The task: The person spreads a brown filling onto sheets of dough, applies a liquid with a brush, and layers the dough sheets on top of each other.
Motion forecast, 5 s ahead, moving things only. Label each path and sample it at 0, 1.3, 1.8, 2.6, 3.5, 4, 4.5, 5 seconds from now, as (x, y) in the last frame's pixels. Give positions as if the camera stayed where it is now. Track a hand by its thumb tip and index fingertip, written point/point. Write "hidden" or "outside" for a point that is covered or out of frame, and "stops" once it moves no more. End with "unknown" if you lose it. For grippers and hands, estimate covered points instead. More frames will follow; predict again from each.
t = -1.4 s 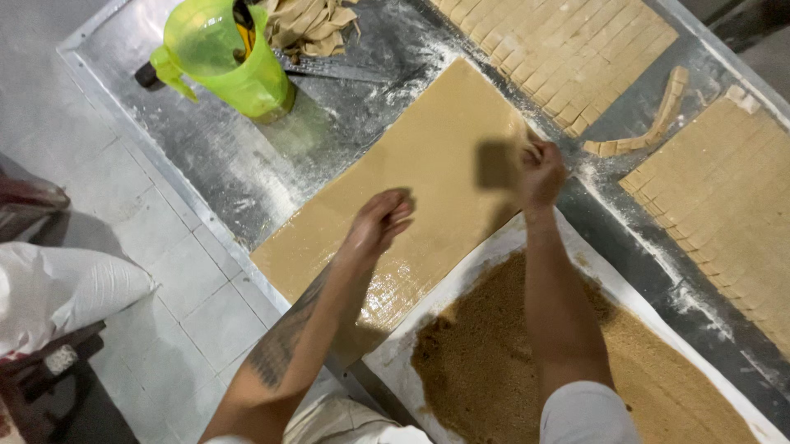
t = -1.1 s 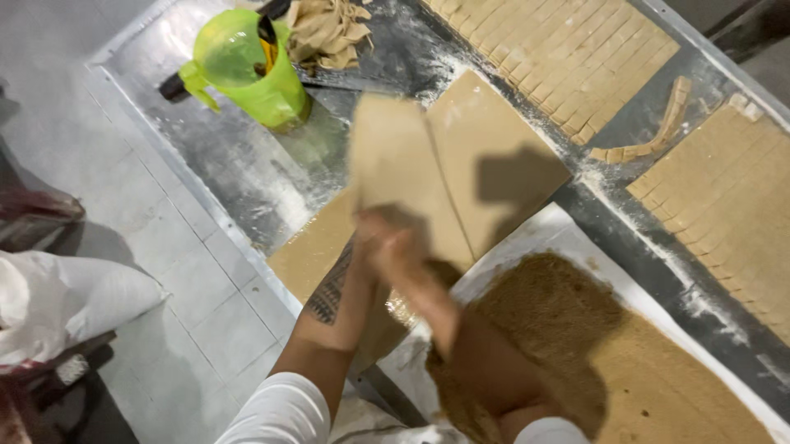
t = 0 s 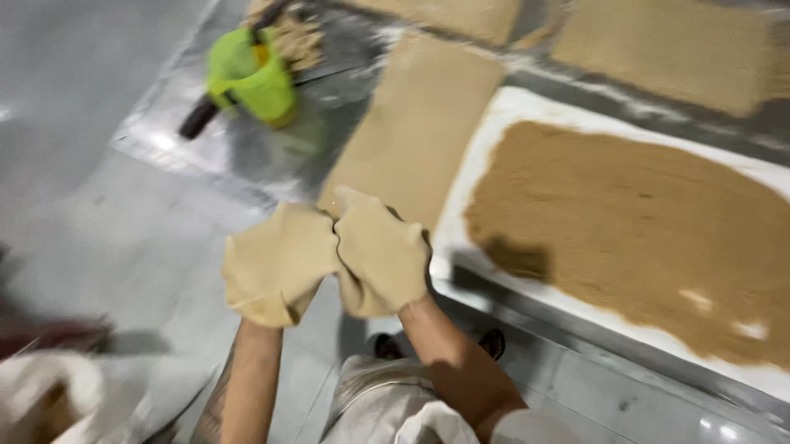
plain rectangular dough sheet: (331, 257) (613, 211) (633, 212) (616, 219) (605, 217) (613, 215) (599, 222) (600, 221)
left hand: (259, 244)/(280, 233) (506, 248)/(508, 224) (540, 165)/(534, 154) (540, 129)/(543, 121) (598, 225)/(604, 187) (550, 210)/(547, 182) (479, 219)/(473, 220) (515, 203)/(517, 204)
right hand: (391, 221)/(369, 212) (742, 283)/(752, 286) (764, 290)/(761, 281) (759, 323)/(765, 317) (613, 221)/(630, 191) (686, 232)/(710, 219) (702, 275)/(710, 270) (686, 268)/(688, 267)

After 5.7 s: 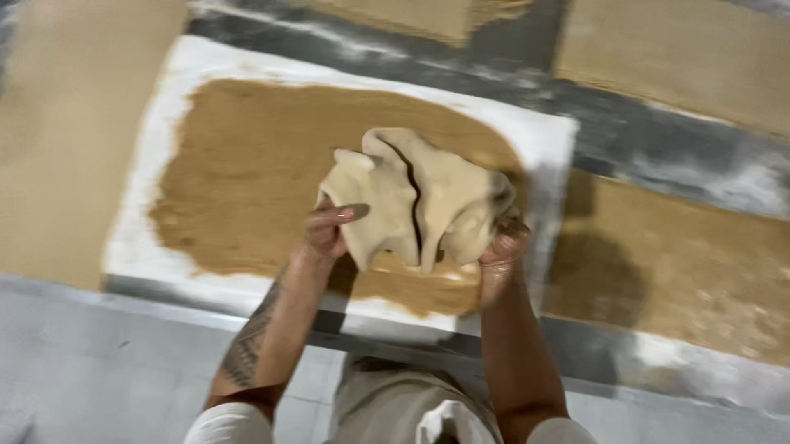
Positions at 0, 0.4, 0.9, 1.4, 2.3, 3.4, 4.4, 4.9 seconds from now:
plain rectangular dough sheet: (413, 200) (642, 228) (665, 254) (648, 255) (641, 267) (610, 284) (692, 301) (725, 284)
left hand: (347, 211)/(360, 176) (575, 193)/(590, 169) (565, 237)/(573, 233) (533, 255)/(527, 251) (702, 218)/(692, 210) (681, 230)/(667, 218) (588, 184)/(577, 175) (589, 238)/(566, 234)
right hand: (485, 200)/(486, 182) (722, 215)/(711, 188) (770, 279)/(758, 263) (770, 292)/(757, 272) (788, 312)/(776, 297) (744, 332)/(746, 322) (694, 271)/(714, 245) (626, 204)/(600, 193)

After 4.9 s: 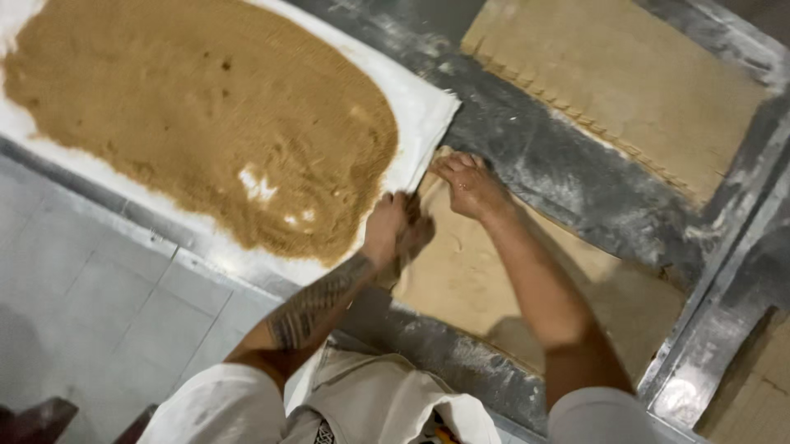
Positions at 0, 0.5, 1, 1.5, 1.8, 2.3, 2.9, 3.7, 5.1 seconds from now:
plain rectangular dough sheet: (525, 277) (505, 280) (555, 292) (533, 273) (535, 274) (539, 272) (541, 281) (539, 250) (536, 286)
left hand: (420, 208)/(406, 201) (395, 239)/(392, 224) (405, 270)/(397, 260) (417, 292)/(407, 297) (429, 277)/(423, 283) (431, 284)/(411, 281) (409, 277)/(403, 272) (405, 270)/(402, 275) (492, 326)/(503, 314)
right hand: (457, 182)/(435, 167) (464, 187)/(450, 179) (482, 189)/(479, 180) (502, 183)/(506, 166) (504, 183)/(506, 173) (506, 183)/(503, 170) (453, 214)/(446, 184) (430, 235)/(426, 196) (514, 348)/(518, 332)

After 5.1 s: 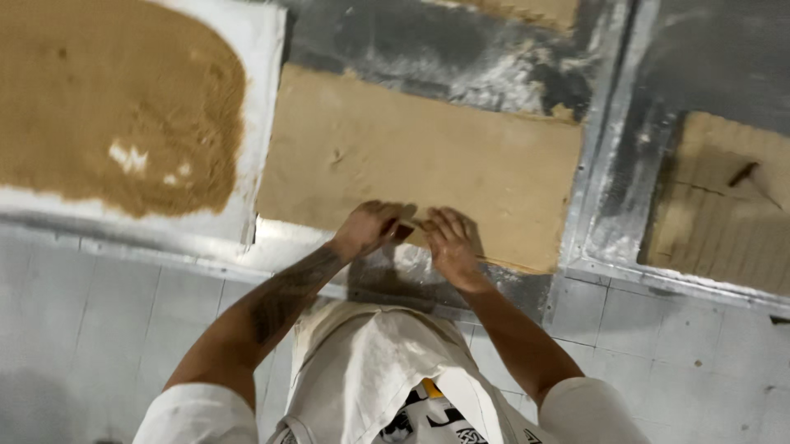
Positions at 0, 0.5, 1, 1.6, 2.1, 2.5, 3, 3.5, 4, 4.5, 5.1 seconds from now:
plain rectangular dough sheet: (417, 170) (147, 177) stops
left hand: (399, 226)/(407, 212) (412, 222)/(405, 183) (197, 376)/(181, 373) outside outside outside outside outside outside outside outside
right hand: (432, 239)/(430, 224) (437, 175)/(445, 137) (351, 152)/(357, 109) (76, 175)/(72, 154) outside outside outside outside (103, 142)/(110, 105) (60, 133)/(62, 100) (65, 159)/(61, 135)

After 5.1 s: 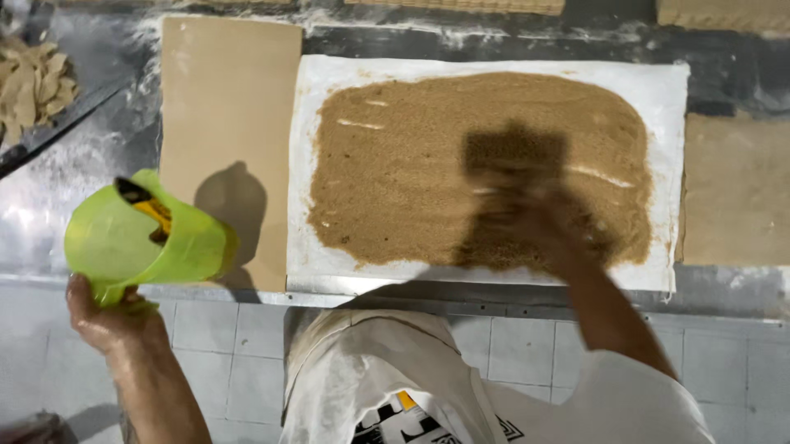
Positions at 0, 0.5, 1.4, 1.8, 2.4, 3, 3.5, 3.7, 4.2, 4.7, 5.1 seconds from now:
green plastic pitcher: (146, 241) (112, 237) (142, 235) (96, 230) (84, 218) (15, 232) (29, 228) stops
brush with yellow and black handle: (148, 210) (132, 216) (150, 222) (114, 195) (166, 124) (250, 176) (306, 82) (308, 201) (253, 63) (212, 249) (211, 55)
left hand: (76, 280)/(86, 267) (44, 276)/(62, 264) (71, 259)/(84, 275) (7, 249)/(44, 273) outside/(40, 247) outside/(10, 264) outside/(23, 334) (67, 416)/(84, 411) outside outside outside
right hand: (506, 191)/(504, 169) (480, 185)/(490, 175) (114, 256)/(119, 243) (77, 237)/(46, 234) (121, 161)/(112, 150) (252, 163)/(245, 156) (279, 92)/(283, 88) (260, 195)/(260, 186) (219, 65)/(218, 56) (200, 226)/(207, 220) (157, 54)/(173, 53)

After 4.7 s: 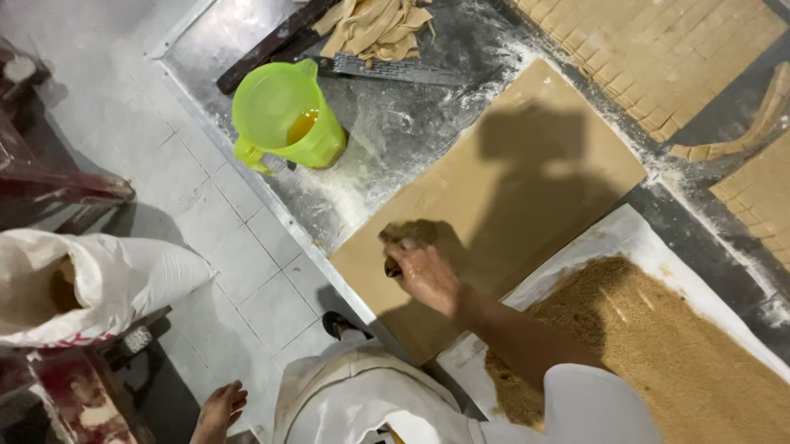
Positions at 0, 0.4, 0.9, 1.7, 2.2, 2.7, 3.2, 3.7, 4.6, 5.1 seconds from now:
brush with yellow and black handle: (395, 253) (542, 107) (499, 147) (560, 198) (602, 153) (386, 282) (409, 237) (402, 268) (372, 328) (522, 257)
left hand: (237, 373)/(240, 384) (233, 374)/(236, 383) (256, 378)/(254, 385) (254, 335)/(257, 335) (251, 355)/(253, 354) (254, 388)/(257, 388) (213, 361)/(219, 358) (183, 304)/(189, 301) (234, 295)/(231, 301) (222, 347)/(225, 346)
right hand: (409, 235)/(416, 234) (522, 95)/(533, 101) (501, 130)/(508, 119) (557, 176)/(554, 172) (594, 149)/(599, 149) (384, 271)/(378, 264) (407, 249)/(404, 233) (392, 269)/(393, 257) (376, 323)/(375, 310) (534, 273)/(544, 271)

